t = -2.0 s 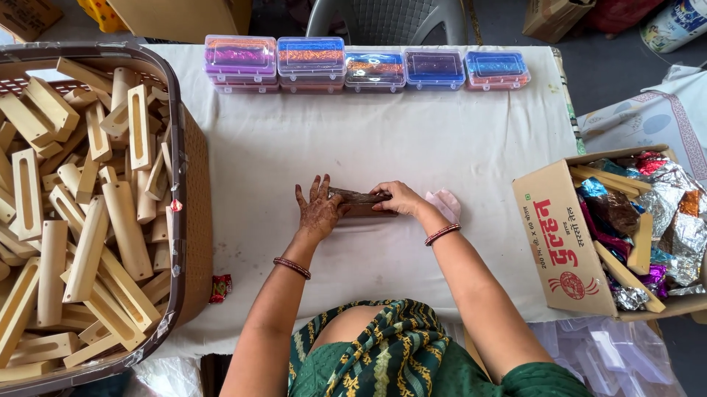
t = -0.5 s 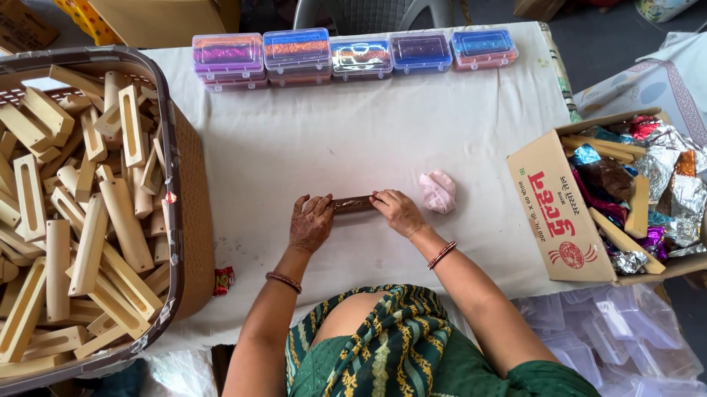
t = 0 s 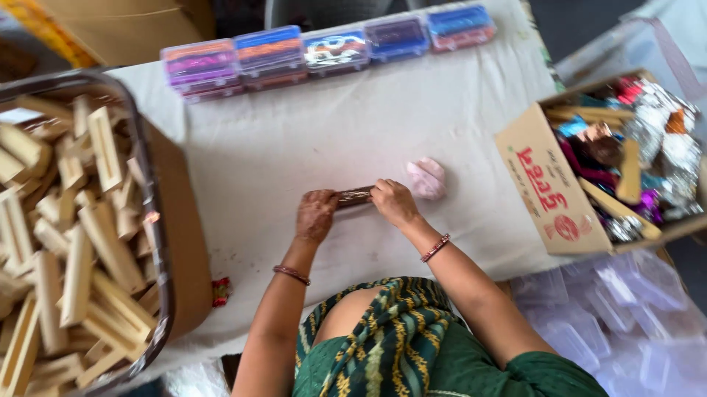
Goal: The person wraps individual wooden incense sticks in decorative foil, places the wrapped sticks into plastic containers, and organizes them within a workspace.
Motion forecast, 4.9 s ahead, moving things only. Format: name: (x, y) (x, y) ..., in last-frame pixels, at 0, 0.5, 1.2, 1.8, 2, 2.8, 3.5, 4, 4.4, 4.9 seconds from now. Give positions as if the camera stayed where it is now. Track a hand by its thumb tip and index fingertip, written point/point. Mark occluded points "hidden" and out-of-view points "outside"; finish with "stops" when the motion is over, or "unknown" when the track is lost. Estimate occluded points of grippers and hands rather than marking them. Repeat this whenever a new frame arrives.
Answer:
brown foil-wrapped wooden block: (353, 197) (349, 189) (357, 186) (354, 186) (350, 192) (363, 215) (372, 224) (375, 219) (367, 201) (345, 183)
clear plastic hinged container: hidden hidden (555, 342) (560, 326) (527, 274) (350, 175) (344, 176) (340, 180) (341, 178) (348, 181)
left hand: (330, 204)/(337, 194) (326, 192)/(329, 189) (332, 191)/(337, 184) (327, 193)/(333, 186) (326, 196)/(329, 193) (334, 222)/(342, 213) (345, 226)/(354, 219) (348, 221)/(357, 214) (337, 202)/(350, 199) (330, 183)/(338, 175)
right hand: (369, 197)/(374, 196) outside (562, 304)/(614, 317) (551, 291)/(574, 281) (516, 258)/(527, 225) (370, 207)/(356, 158) (367, 201)/(359, 178) (351, 182)/(363, 174) (355, 160)/(368, 154) (359, 185)/(353, 172)

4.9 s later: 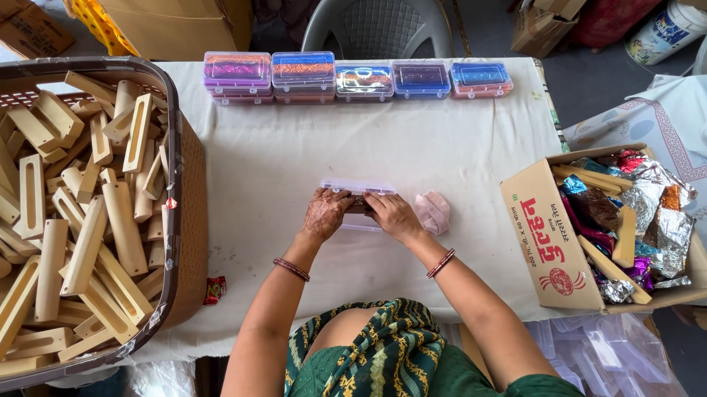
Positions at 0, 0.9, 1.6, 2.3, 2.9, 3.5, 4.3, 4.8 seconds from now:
brown foil-wrapped wooden block: (358, 205) (350, 198) (359, 198) (359, 195) (358, 194) (363, 196) (384, 163) (384, 163)
clear plastic hinged container: (358, 205) (358, 205) (358, 205) (358, 205) (358, 205) (364, 200) (383, 173) (383, 173)
left hand: (343, 204)/(353, 197) (334, 216)/(325, 187) (344, 204)/(347, 189) (341, 200)/(344, 188) (340, 200)/(345, 185) (342, 202)/(346, 195) (149, 276)/(113, 252) (30, 277)/(16, 262)
right hand: (372, 209)/(368, 196) (364, 204)/(360, 192) (372, 203)/(362, 191) (376, 204)/(370, 192) (374, 199)/(371, 187) (357, 217)/(360, 203) (403, 211)/(403, 189) (429, 227)/(436, 210)

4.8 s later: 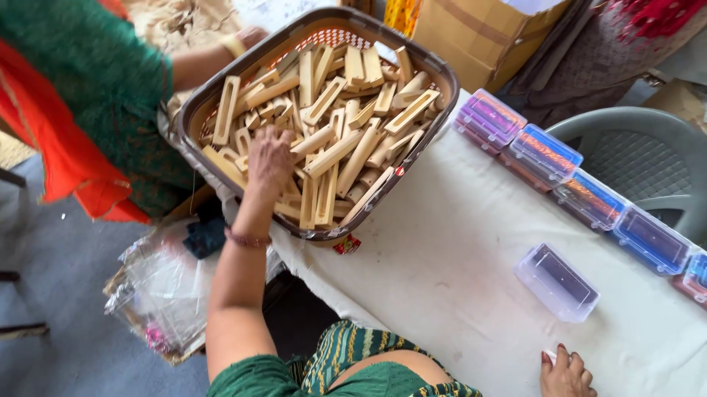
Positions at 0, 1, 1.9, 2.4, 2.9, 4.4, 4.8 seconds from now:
pink cloth: (551, 357) hidden hidden (520, 303) (543, 320) (497, 273) (481, 280)
slotted wooden block: hidden (328, 165) (471, 272) (463, 274) (472, 274) (464, 278) (484, 283)
slotted wooden block: hidden (339, 181) (453, 298) (503, 302) (515, 306) (562, 336) (562, 336)
left hand: (292, 154)/(293, 140) (354, 183)/(330, 146) (471, 261)/(465, 270) (454, 265)/(463, 270) (456, 261)/(460, 264) (451, 249)/(458, 268) (457, 286)/(465, 255)
right hand: (540, 354)/(559, 345) (554, 361)/(563, 358) (476, 308)/(477, 302) (513, 308)/(508, 294) (523, 315)/(523, 307) (466, 293)/(477, 268) (446, 288)/(463, 264)

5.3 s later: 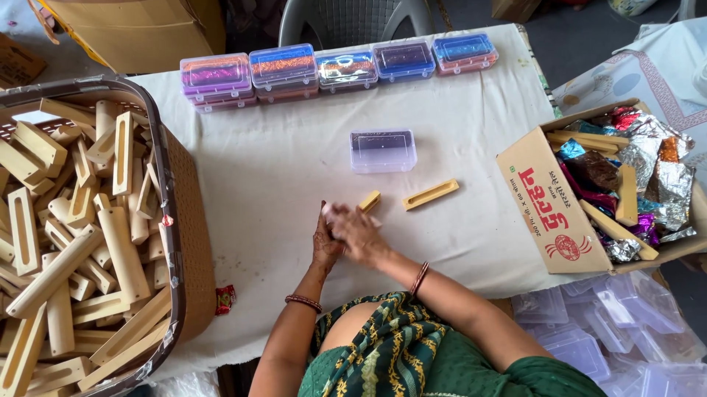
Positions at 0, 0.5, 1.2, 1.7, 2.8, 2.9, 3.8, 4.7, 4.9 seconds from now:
pink cloth: (346, 216) (360, 188) (343, 220) (349, 224) (335, 221) (351, 211) (356, 217) (373, 206) (355, 221)
left hand: (343, 231)/(325, 202) (337, 221)/(340, 210) (328, 215)/(341, 216) (336, 217)/(343, 218) (322, 221)/(335, 227) (326, 221)/(339, 229) (337, 224)/(341, 232) (334, 228)/(329, 221) (332, 228)/(327, 219)
right hand: (340, 238)/(334, 207) (347, 218)/(350, 193) (332, 250)/(329, 215) (355, 242)/(350, 218) (332, 252)/(325, 219) (343, 233)/(339, 204) (342, 235)/(328, 206) (356, 216)/(362, 184) (337, 237)/(329, 202)

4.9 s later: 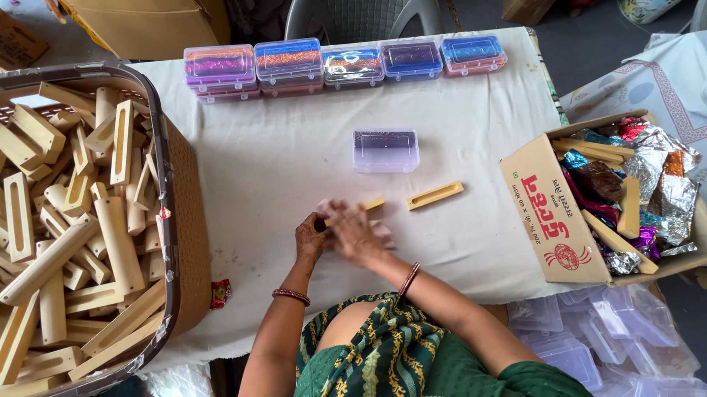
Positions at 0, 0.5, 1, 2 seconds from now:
pink cloth: (356, 222) (371, 202) (380, 235) (384, 232)
left hand: (332, 227)/(328, 218) (334, 231)/(329, 222) (341, 227)/(334, 218) (342, 215)/(345, 215)
right hand: (337, 237)/(330, 201) (355, 218)/(361, 187) (365, 218)/(370, 187) (359, 228)/(365, 195)

